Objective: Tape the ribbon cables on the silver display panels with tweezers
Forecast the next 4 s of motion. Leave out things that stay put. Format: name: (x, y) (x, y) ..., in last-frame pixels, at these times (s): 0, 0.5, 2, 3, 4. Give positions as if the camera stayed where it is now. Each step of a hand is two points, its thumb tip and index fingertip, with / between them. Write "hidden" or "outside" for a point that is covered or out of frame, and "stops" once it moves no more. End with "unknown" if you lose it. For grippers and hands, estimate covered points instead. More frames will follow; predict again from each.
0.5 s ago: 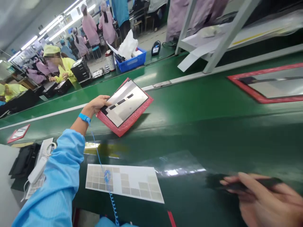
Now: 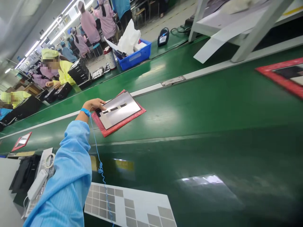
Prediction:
black tweezers: hidden outside hidden outside (135, 167)
silver display panel on red bubble wrap: (118, 112) (113, 113) (97, 121) stops
silver display panel on red bubble wrap: (289, 76) (289, 76) (301, 78) (224, 184) (224, 184)
left hand: (109, 107)/(108, 108) (107, 113)/(104, 108) (167, 117)/(163, 110) outside/(147, 221) (122, 176)/(123, 169)

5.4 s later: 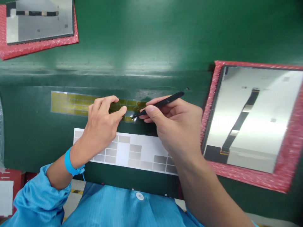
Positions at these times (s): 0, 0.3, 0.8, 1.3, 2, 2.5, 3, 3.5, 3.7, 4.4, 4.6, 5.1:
black tweezers: (159, 105) (161, 107) outside outside (292, 152) (294, 151) outside (302, 154) outside (228, 136) (226, 135) (230, 136)
small yellow tape piece: (129, 119) (128, 119) (260, 149) (238, 153) (233, 160) (242, 162) (240, 160) (235, 158) stops
left hand: (117, 114)/(125, 111) (116, 114)/(124, 110) (174, 144)/(188, 139) (209, 154)/(222, 148) (202, 159)/(216, 155) (197, 157)/(224, 156) (204, 160)/(221, 155) (202, 169)/(217, 152) (187, 162)/(191, 146) (155, 159)/(162, 138) (155, 159)/(162, 138) (160, 157)/(164, 139)
right hand: (143, 106)/(146, 106) (147, 106)/(152, 107) outside (267, 135)/(286, 133) (252, 143)/(274, 146) (253, 142)/(276, 147) (270, 148)/outside (266, 141)/(301, 151) (284, 136)/outside (204, 137)/(218, 134) (202, 137)/(215, 133) (206, 138)/(219, 133)

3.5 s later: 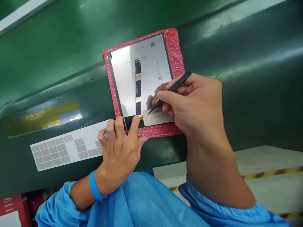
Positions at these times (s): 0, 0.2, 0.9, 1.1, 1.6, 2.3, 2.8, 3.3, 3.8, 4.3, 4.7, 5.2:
black tweezers: (169, 92) (163, 86) (120, 105) (120, 104) (120, 104) (120, 103) (129, 104) (164, 94) stops
small gray tape piece: hidden hidden (115, 129) (115, 129) (115, 129) (117, 124) (115, 130) (144, 122) stops
left hand: (141, 135)/(137, 117) (115, 135)/(112, 123) (106, 144)/(101, 126) (106, 144)/(101, 126) (108, 141)/(102, 126) (123, 131)/(116, 118) (120, 130)/(114, 118) (131, 129)/(134, 123) (129, 131)/(133, 123) (129, 130)/(133, 123) (129, 131)/(133, 123) (129, 130)/(135, 122)
right hand: (154, 94)/(165, 92) (149, 88)/(163, 85) (113, 112)/(118, 106) (112, 113)/(117, 106) (113, 112)/(118, 105) (113, 113)/(118, 105) (118, 110)/(127, 105) (148, 98)/(158, 97) (146, 95)/(154, 96) (146, 98)/(155, 96) (150, 99)/(155, 98) (147, 97)/(156, 96)

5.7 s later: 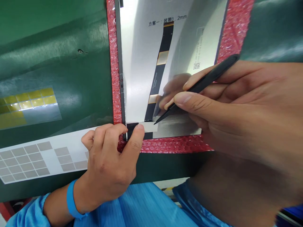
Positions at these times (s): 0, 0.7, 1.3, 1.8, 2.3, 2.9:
black tweezers: (197, 88) (201, 88) (207, 85) (202, 83) (218, 59) hidden
silver display panel on red bubble wrap: (168, 62) (168, 62) (168, 62) (168, 62) (168, 62) (157, 56)
small gray tape piece: (149, 127) (150, 125) (142, 123) (143, 120) (143, 120) hidden
left hand: (128, 137)/(140, 127) (124, 138)/(138, 126) (142, 141)/(150, 121) (145, 148)/(150, 122) (116, 125)/(116, 109) (131, 38)/(119, 58)
right hand: (164, 96)/(174, 93) (167, 94)/(186, 91) (176, 94)/(193, 92) (174, 90)/(191, 86) (198, 53)/(202, 64) unknown

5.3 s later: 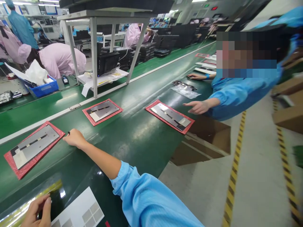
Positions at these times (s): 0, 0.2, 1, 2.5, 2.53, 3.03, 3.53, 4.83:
silver display panel on red bubble wrap: (35, 146) (35, 146) (35, 146) outside outside outside (24, 188) outside
silver display panel on red bubble wrap: (102, 111) (102, 111) (97, 116) (90, 125) (90, 124) (87, 126) (105, 143) outside

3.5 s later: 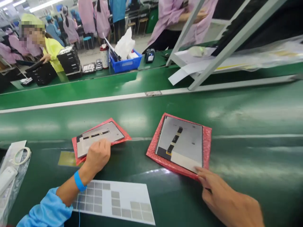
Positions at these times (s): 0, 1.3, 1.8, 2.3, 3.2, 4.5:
black tweezers: hidden hidden (66, 160) (222, 164) (235, 200) (201, 220)
silver display panel on red bubble wrap: (100, 139) (45, 179) (30, 187) (40, 174) stops
silver display panel on red bubble wrap: (181, 144) (141, 209) (141, 209) (182, 146) (196, 176) (194, 188)
left hand: (103, 145)/(107, 150) (6, 188)/(33, 182) (24, 188)/(24, 192) (98, 150)/(99, 151) (173, 182)/(167, 184) (145, 217)/(148, 220)
right hand: (204, 178)/(197, 171) (47, 165)/(59, 164) (66, 159)/(73, 160) (205, 160)/(214, 165) (217, 202)/(219, 201) (197, 222)/(187, 217)

